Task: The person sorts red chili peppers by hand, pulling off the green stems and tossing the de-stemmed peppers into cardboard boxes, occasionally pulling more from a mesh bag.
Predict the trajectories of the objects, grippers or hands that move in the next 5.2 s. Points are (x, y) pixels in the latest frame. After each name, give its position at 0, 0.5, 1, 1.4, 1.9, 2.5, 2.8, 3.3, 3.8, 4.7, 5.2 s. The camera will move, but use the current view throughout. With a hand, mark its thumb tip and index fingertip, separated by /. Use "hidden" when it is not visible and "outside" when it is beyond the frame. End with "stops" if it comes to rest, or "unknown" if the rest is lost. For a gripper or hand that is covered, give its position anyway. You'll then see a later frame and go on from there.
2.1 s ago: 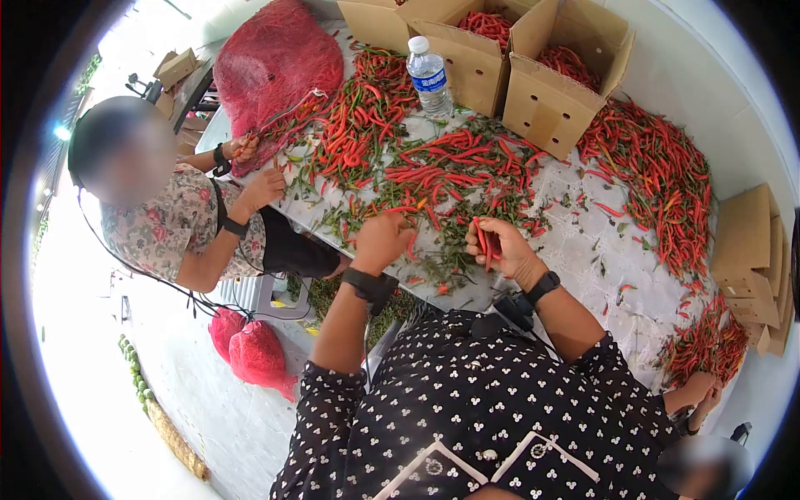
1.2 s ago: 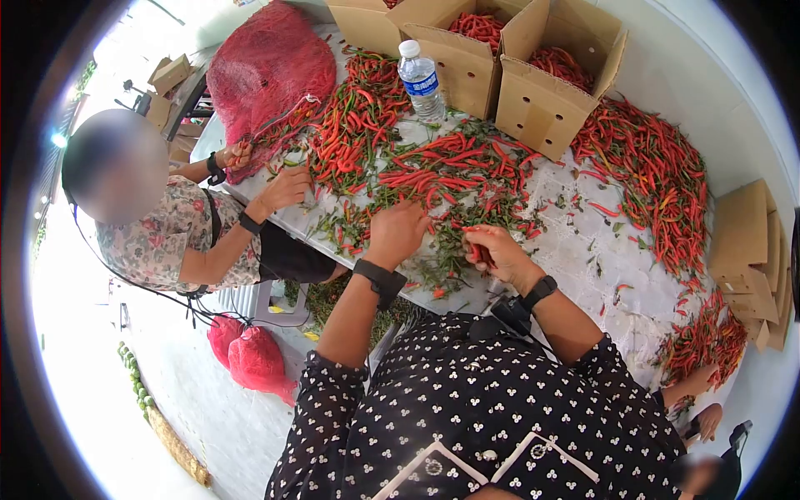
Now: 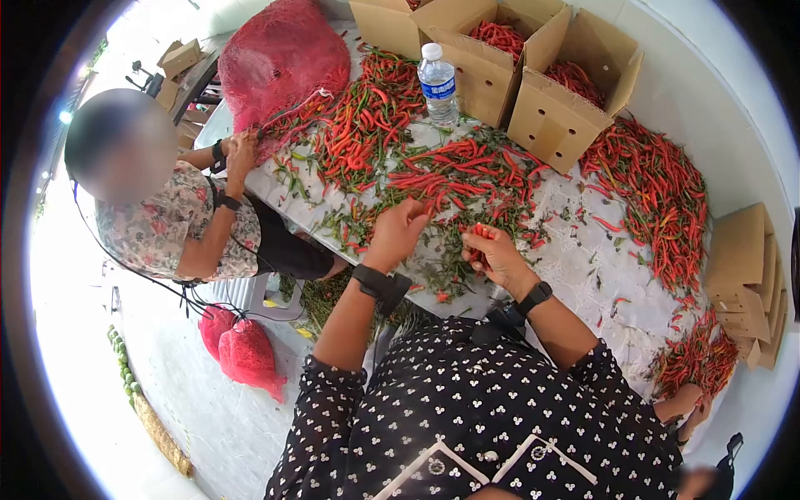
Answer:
handful of red chili peppers: (479, 241) (476, 228) (487, 225) (480, 244) (469, 245) (483, 230) (479, 228) (525, 118) hidden hidden hidden
red chili pepper: (429, 206) (460, 231) (467, 228) hidden hidden hidden hidden hidden hidden hidden hidden
pile of green chili stems: (444, 266) (444, 266) (444, 266) (444, 266) (444, 266) (444, 266) (444, 266) (444, 266) (444, 266) (408, 272) (429, 277)
left hand: (422, 219)/(419, 208) (448, 239)/(451, 237) (448, 259)/(438, 263) (407, 236)/(405, 230) (441, 227)/(433, 226) (432, 222)/(429, 219) (448, 236)/(449, 233) (428, 228)/(427, 236) (406, 236)/(403, 236) (384, 269)/(395, 259) (423, 279)/(430, 260)
right hand: (466, 235)/(466, 235) (464, 225)/(465, 224) (476, 221)/(478, 222) (477, 228)/(474, 230) (454, 245)/(458, 249) (471, 230)/(472, 226) (462, 233)/(463, 228) (517, 105)/(513, 103) (529, 77)/(524, 72) (504, 216)/(503, 204) (483, 247)/(487, 243)

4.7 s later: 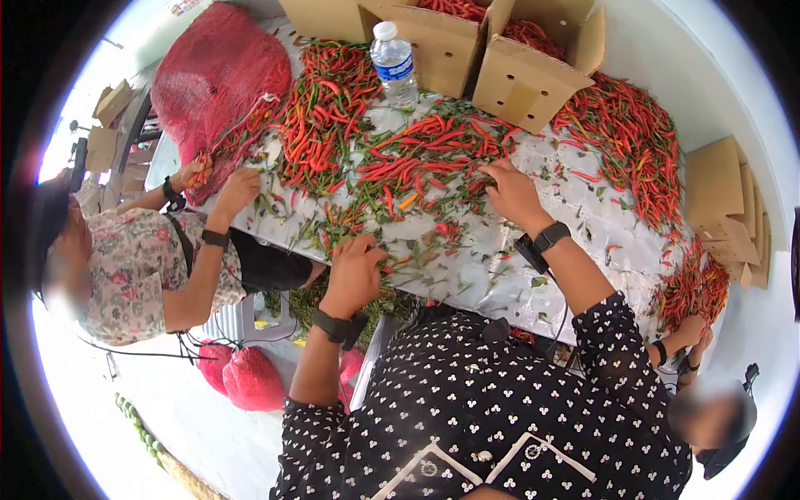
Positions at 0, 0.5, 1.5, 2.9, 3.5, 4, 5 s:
pile of green chili stems: (400, 265) (423, 265) hidden hidden hidden hidden hidden
small bunch of red chili peppers: hidden (460, 220) (443, 247) (463, 246) (449, 259) (452, 250) (461, 224)
red chili pepper: hidden hidden (385, 204) (385, 204) (385, 204) (385, 205) (420, 190)
left hand: (378, 270)/(387, 257) (420, 270)/(423, 249) (434, 248)/(431, 233) (370, 288)/(362, 290) (358, 260)/(351, 252) (394, 225)/(390, 216) (408, 205)/(403, 197)
right hand: (489, 189)/(484, 176) (473, 224)/(475, 219) (437, 232)/(431, 232) (450, 230)/(452, 244) (433, 244)/(436, 252) (439, 233)/(431, 235) (450, 205)/(446, 204)

